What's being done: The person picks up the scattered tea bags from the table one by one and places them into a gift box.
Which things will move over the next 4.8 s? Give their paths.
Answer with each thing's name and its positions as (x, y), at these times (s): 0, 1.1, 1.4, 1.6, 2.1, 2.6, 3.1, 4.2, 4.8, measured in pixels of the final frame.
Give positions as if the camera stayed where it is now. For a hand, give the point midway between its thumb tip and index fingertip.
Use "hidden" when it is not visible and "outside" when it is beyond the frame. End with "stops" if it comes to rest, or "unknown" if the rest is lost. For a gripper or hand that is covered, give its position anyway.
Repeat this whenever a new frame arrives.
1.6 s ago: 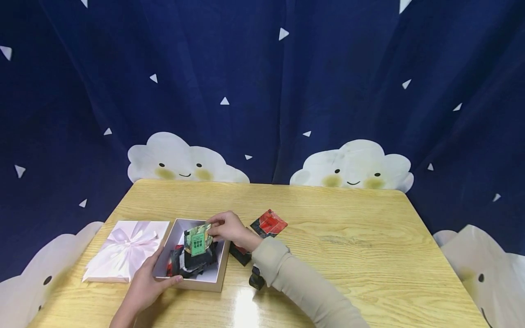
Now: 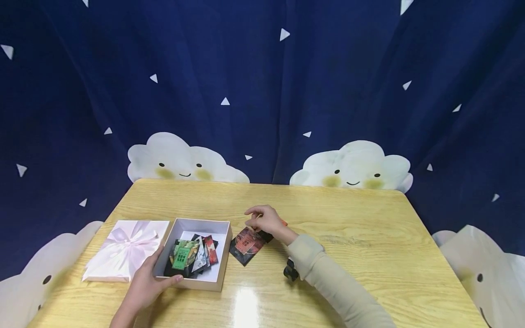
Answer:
bright red tea bag packet: hidden (267, 224) (266, 224) (267, 223) (270, 221) (273, 216) (272, 214) (239, 214) (207, 237)
right hand: (248, 218) (272, 219) (273, 220) (274, 218) (280, 212) (286, 209) (285, 206) (253, 205) (221, 224)

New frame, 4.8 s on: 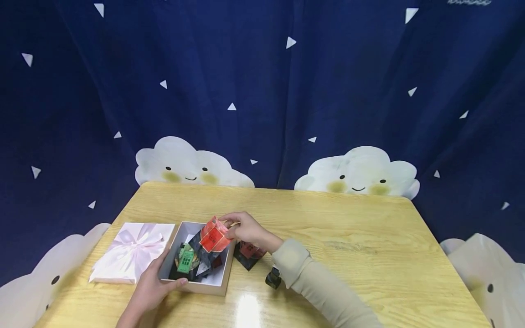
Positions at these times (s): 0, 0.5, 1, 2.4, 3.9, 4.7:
bright red tea bag packet: (212, 240) (198, 255) (193, 259) stops
dark pink and black tea bag packet: (249, 252) (249, 252) (249, 252) (250, 249) (257, 244) (264, 237)
right hand: (226, 228) (212, 239) (220, 236) (255, 236) (263, 240) (271, 227)

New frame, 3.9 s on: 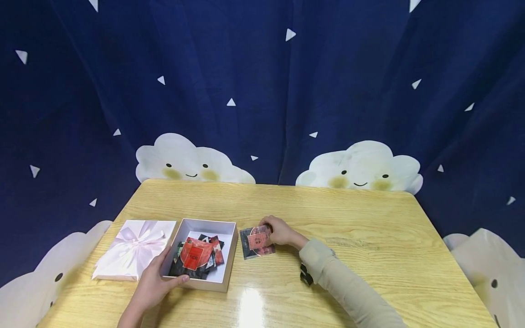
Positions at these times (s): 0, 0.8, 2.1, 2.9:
dark pink and black tea bag packet: (258, 241) (265, 234) (229, 229) (200, 251)
right hand: (264, 237) (272, 224) (239, 219) (211, 236)

